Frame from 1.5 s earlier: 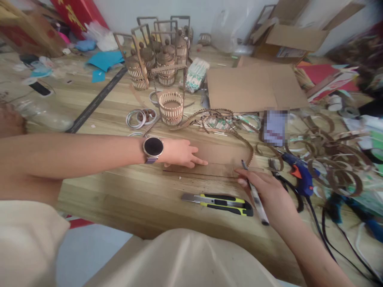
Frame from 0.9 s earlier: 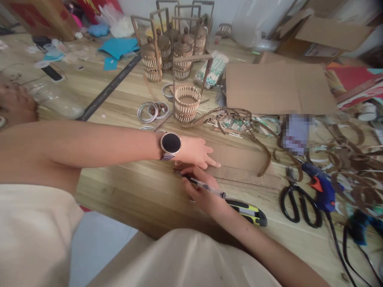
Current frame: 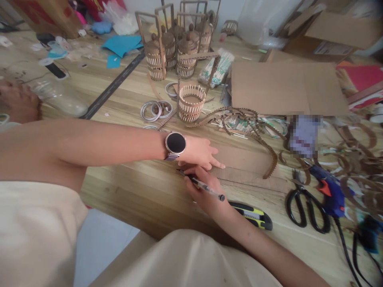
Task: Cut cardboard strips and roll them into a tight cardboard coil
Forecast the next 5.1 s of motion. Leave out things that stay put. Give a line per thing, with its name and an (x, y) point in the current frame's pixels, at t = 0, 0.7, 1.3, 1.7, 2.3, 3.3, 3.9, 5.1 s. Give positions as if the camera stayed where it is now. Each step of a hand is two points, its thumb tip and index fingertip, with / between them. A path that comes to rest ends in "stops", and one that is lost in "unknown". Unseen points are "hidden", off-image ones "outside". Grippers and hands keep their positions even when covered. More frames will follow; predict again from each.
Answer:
black and white pen: (202, 185) (199, 185) (253, 193) (229, 190) (223, 186) (237, 152) (248, 144) (248, 144)
yellow and black utility knife: (239, 211) (239, 211) (239, 211) (239, 211) (239, 211) (239, 211) (254, 192) (291, 228)
right hand: (187, 176)/(183, 176) (185, 177)/(181, 177) (227, 183)/(226, 186) (206, 181)/(204, 180) (203, 178)/(200, 179) (253, 157)/(250, 150) (253, 204)/(251, 190) (282, 209)/(269, 207)

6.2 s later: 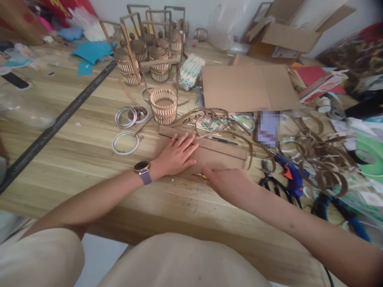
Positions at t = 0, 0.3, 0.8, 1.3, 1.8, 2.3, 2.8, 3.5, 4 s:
yellow and black utility knife: (205, 176) (213, 176) (226, 176) (242, 176) (251, 178) (254, 179) (255, 179) (270, 183) hidden
left hand: (195, 161)/(197, 145) (197, 163)/(197, 145) (197, 164)/(197, 145) (197, 163)/(197, 145) (196, 165)/(197, 145) (195, 164)/(199, 148) (195, 165)/(200, 150) (194, 164)/(200, 150) (202, 165)/(205, 148)
right hand: (209, 181)/(207, 178) (207, 179)/(203, 175) (210, 178)/(200, 173) (213, 176)/(195, 168) (214, 179)/(202, 173) (221, 178)/(207, 177) (220, 176)/(210, 179) (229, 179)/(219, 180) (224, 179)/(214, 180)

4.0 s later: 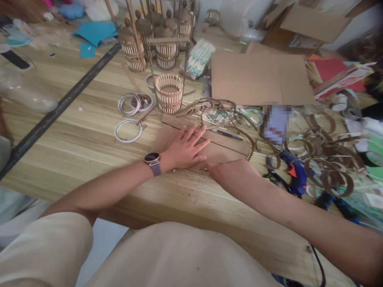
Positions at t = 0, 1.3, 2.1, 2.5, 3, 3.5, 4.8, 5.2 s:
right hand: (227, 172)/(216, 173) (250, 176)/(229, 176) (264, 180)/(238, 174) (273, 184)/(246, 177) (279, 188)/(256, 184) (278, 188)/(268, 193) (196, 167)/(201, 167) (207, 167)/(202, 169)

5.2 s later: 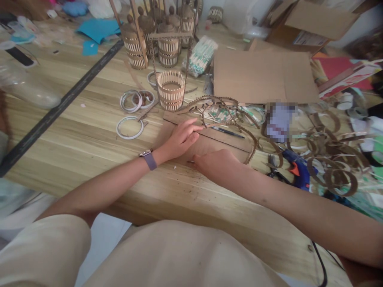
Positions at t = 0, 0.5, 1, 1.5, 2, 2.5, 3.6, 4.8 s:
yellow and black utility knife: (191, 163) hidden hidden hidden hidden (201, 163) hidden (189, 163)
left hand: (200, 135)/(203, 130) (200, 136)/(203, 131) (201, 137)/(203, 132) (201, 137)/(202, 131) (202, 137)/(204, 132) (198, 134)/(202, 129) (199, 135)/(201, 130) (184, 141)/(189, 139)
right hand: (208, 164)/(204, 166) (237, 172)/(227, 172) unknown

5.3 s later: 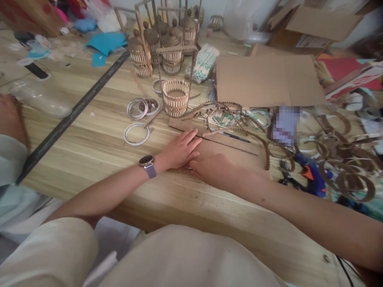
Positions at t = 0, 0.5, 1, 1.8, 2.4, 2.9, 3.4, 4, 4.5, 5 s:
left hand: (198, 153)/(200, 139) (198, 154)/(202, 141) (197, 153)/(202, 141) (196, 157)/(206, 146) (199, 156)/(206, 150) stops
right hand: (194, 170)/(195, 167) (194, 170)/(194, 167) (195, 170)/(195, 168) (205, 169)/(195, 171) (209, 167)/(201, 170) (224, 174)/(214, 176) (242, 178)/(244, 181) (198, 169)/(198, 168) (204, 168)/(197, 166) (242, 179)/(238, 178)

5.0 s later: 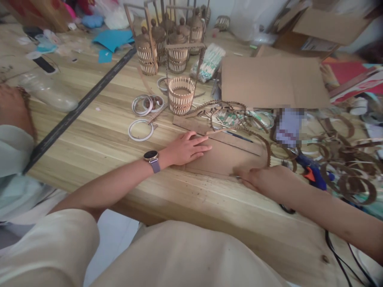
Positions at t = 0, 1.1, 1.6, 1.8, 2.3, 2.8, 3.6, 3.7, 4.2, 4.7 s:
yellow and black utility knife: hidden (248, 176) (247, 177) (249, 176) (285, 174) (245, 175) (243, 176) (247, 176) (265, 175) (242, 174)
left hand: (203, 154)/(210, 148) (207, 159)/(213, 152) (207, 160)/(214, 152) (207, 160)/(214, 152) (208, 161)/(214, 151) (206, 157)/(213, 150) stops
right hand: (244, 178)/(240, 178) (207, 175)/(200, 175) (205, 177)/(199, 179) (207, 176)/(202, 177) (237, 174)/(227, 176) (204, 174)/(200, 176) (202, 177)/(194, 178) (206, 176)/(198, 177) (216, 173)/(210, 173) (202, 174)/(197, 175)

